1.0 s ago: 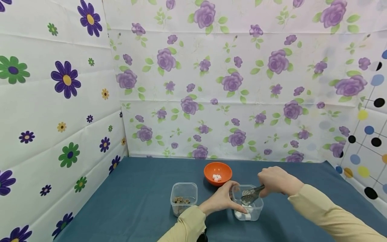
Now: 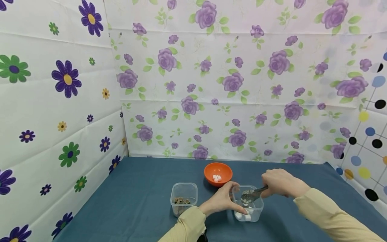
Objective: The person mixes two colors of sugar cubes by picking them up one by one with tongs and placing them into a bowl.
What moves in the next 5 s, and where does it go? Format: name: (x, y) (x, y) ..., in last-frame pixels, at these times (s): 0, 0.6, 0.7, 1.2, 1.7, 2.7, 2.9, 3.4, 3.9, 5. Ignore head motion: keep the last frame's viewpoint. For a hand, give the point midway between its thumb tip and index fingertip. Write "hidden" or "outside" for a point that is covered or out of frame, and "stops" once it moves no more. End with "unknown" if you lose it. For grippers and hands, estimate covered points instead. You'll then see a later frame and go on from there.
metal tongs: (259, 191) (265, 187) (267, 187) (270, 178) (264, 172) (242, 169) (243, 167) (256, 166) (267, 172) (261, 189)
white sugar cube: (245, 204) (245, 198) (246, 198) (249, 184) (243, 177) (226, 177) (219, 180) stops
right hand: (262, 193) (269, 190) (271, 190) (275, 182) (269, 176) (245, 173) (245, 172) (256, 171) (265, 173) (263, 190)

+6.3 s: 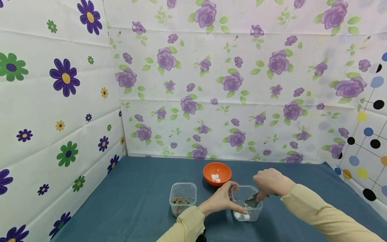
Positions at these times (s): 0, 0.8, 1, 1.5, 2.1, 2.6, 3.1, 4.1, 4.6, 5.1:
metal tongs: (258, 196) (261, 191) (262, 190) (264, 191) (267, 178) (255, 170) (245, 167) (250, 168) (262, 172) (268, 176)
white sugar cube: (247, 206) (246, 201) (245, 200) (243, 200) (245, 183) (236, 173) (227, 172) (221, 179) stops
right hand: (258, 196) (264, 193) (265, 193) (265, 194) (266, 182) (256, 174) (245, 172) (250, 173) (260, 177) (266, 178)

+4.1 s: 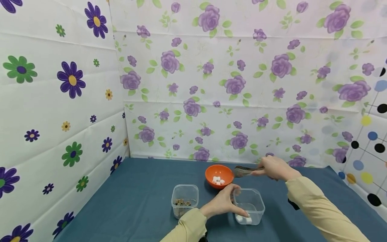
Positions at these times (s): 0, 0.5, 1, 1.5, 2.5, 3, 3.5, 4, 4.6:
metal tongs: (253, 171) (265, 175) (271, 179) (272, 186) (260, 197) (259, 198) (259, 200) (261, 198) (268, 194)
right hand: (252, 176) (262, 179) (269, 181) (270, 188) (260, 201) (259, 202) (260, 203) (263, 202) (268, 198)

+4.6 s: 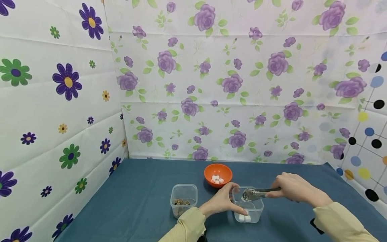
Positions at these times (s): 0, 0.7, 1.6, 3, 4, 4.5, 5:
metal tongs: (266, 192) (269, 178) (251, 168) (256, 167) (270, 182) (264, 192) (258, 193)
white sugar cube: (244, 199) (246, 182) (232, 172) hidden hidden hidden hidden
right hand: (266, 196) (267, 181) (252, 171) (255, 173) (268, 184) (265, 195) (259, 196)

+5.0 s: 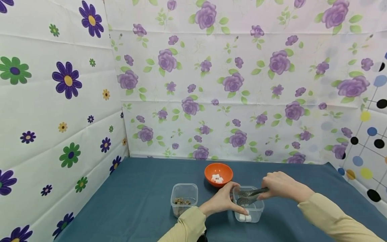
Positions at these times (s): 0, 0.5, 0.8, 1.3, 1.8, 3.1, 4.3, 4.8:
metal tongs: (259, 193) (255, 194) (255, 194) (255, 195) (260, 193) (272, 183) (252, 165) (243, 168)
white sugar cube: hidden hidden hidden hidden (242, 203) (247, 186) (232, 168) (226, 172)
right hand: (259, 196) (256, 196) (255, 197) (255, 197) (261, 197) (271, 187) (256, 169) (246, 170)

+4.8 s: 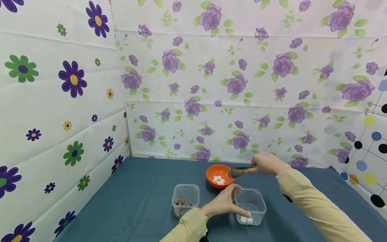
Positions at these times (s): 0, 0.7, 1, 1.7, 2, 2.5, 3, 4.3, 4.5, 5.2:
metal tongs: (246, 169) (248, 170) (258, 171) (271, 175) (272, 182) (265, 192) (261, 196) (266, 195) (268, 194) (271, 178)
white sugar cube: hidden hidden hidden hidden hidden hidden hidden (248, 206) (249, 205) (249, 186)
right hand: (249, 172) (252, 172) (260, 173) (272, 179) (273, 185) (268, 194) (263, 197) (270, 197) (271, 197) (272, 182)

